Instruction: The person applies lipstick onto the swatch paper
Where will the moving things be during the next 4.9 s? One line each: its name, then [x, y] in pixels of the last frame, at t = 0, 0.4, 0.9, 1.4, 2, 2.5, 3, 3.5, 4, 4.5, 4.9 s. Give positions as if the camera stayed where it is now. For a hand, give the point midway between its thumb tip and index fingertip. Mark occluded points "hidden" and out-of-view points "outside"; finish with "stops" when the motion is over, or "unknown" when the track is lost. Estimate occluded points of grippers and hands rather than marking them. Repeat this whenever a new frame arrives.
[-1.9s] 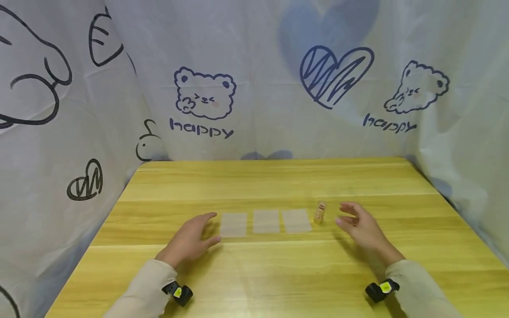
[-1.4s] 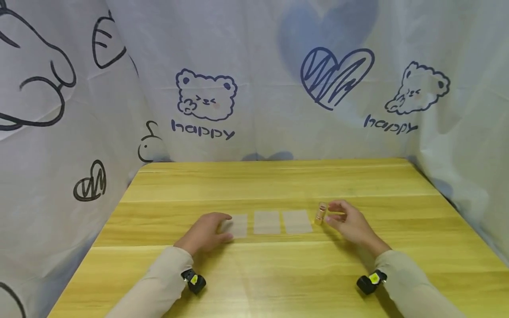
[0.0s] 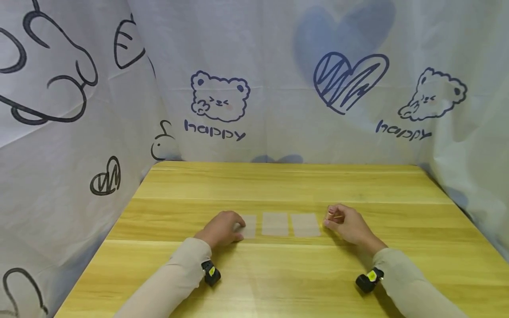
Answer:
red lipstick in silver tube: [329, 218] [329, 217] [329, 215] [331, 211] [330, 211] [321, 217] [312, 219] [304, 221] [298, 222] [295, 222] [293, 223]
clear lipstick cap: [331, 211] [331, 209] [330, 206] [330, 203] [324, 204] [313, 212] [303, 215] [294, 218] [288, 220] [285, 221] [283, 222]
left hand: [244, 228] [244, 227] [244, 226] [250, 220] [266, 214] [273, 214] [276, 215] [281, 216] [282, 218] stops
right hand: [320, 216] [322, 215] [321, 212] [322, 209] [315, 209] [307, 215] [300, 219] [296, 221] [290, 223] stops

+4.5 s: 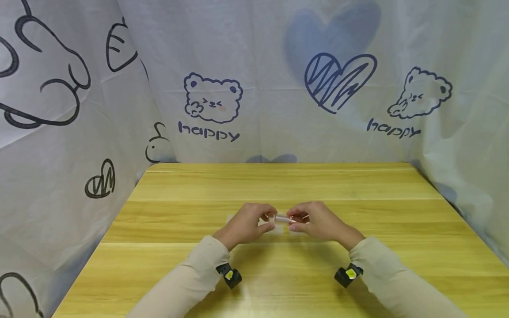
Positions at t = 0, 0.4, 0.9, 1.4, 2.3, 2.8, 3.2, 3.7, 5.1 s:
red lipstick in silver tube: [288, 220] [287, 221] [287, 221] [288, 220] [298, 216] [298, 215] stops
clear lipstick cap: [278, 219] [276, 220] [277, 221] [276, 220] [270, 220] [272, 222] [272, 224] [273, 232] [273, 242]
left hand: [274, 217] [276, 219] [277, 220] [277, 220] [269, 218] [269, 221] [269, 226] [271, 232] [270, 243]
right hand: [284, 220] [283, 219] [283, 219] [284, 219] [294, 216] [295, 215] [297, 212] stops

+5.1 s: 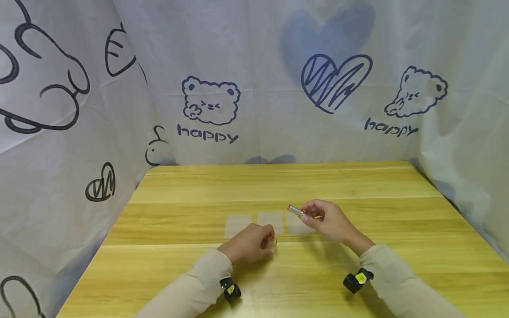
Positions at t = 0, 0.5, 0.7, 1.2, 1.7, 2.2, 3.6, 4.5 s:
red lipstick in silver tube: [299, 212] [299, 213] [298, 213] [295, 213] [291, 214] [287, 216] [282, 212] [280, 213]
left hand: [269, 243] [270, 242] [271, 240] [272, 229] [277, 213] [278, 212] [274, 201] [276, 202]
right hand: [297, 211] [295, 212] [295, 212] [293, 212] [288, 212] [285, 214] [280, 212] [280, 212]

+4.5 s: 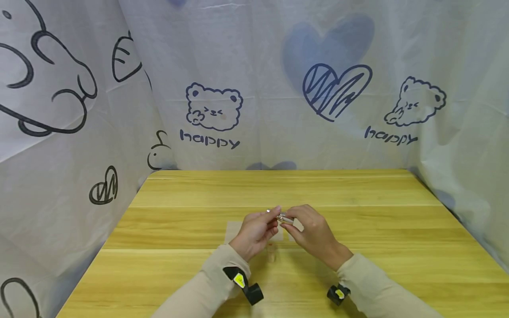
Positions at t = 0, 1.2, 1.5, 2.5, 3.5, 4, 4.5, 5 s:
red lipstick in silver tube: [282, 218] [282, 216] [281, 216] [279, 213] [279, 212] [279, 212] [279, 211] [282, 205]
left hand: [277, 208] [275, 208] [275, 208] [275, 205] [276, 204] [275, 204] [276, 208] [263, 212]
right hand: [281, 217] [281, 216] [281, 217] [282, 212] [286, 210] [283, 210] [283, 209] [286, 204]

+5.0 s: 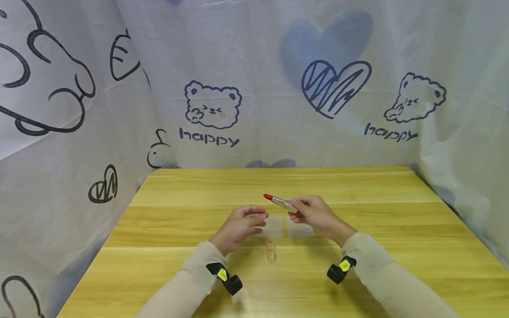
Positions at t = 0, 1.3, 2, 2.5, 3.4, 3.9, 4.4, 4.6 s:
red lipstick in silver tube: [282, 203] [267, 209] [260, 213] [253, 217] [250, 216] stops
left hand: [263, 210] [236, 221] [233, 229] stops
right hand: [285, 201] [271, 206] [262, 210] [256, 212] [252, 211] stops

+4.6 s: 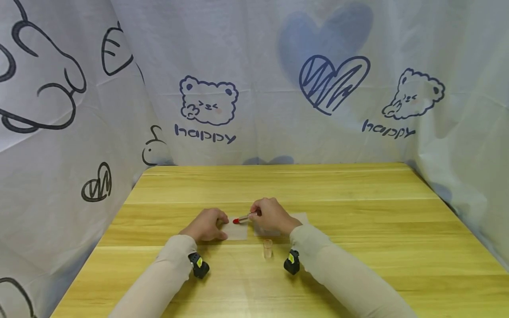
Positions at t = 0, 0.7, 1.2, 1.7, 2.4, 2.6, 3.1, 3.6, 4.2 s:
red lipstick in silver tube: [247, 217] [246, 222] [245, 225] [244, 228] [245, 224] [248, 221] [257, 218] [267, 213] [277, 211]
left hand: [228, 226] [228, 226] [228, 226] [228, 225] [228, 225] [229, 225] [233, 220] [243, 217] [255, 218]
right hand: [248, 213] [248, 217] [247, 220] [247, 221] [249, 218] [252, 217] [260, 213] [269, 210] [279, 208]

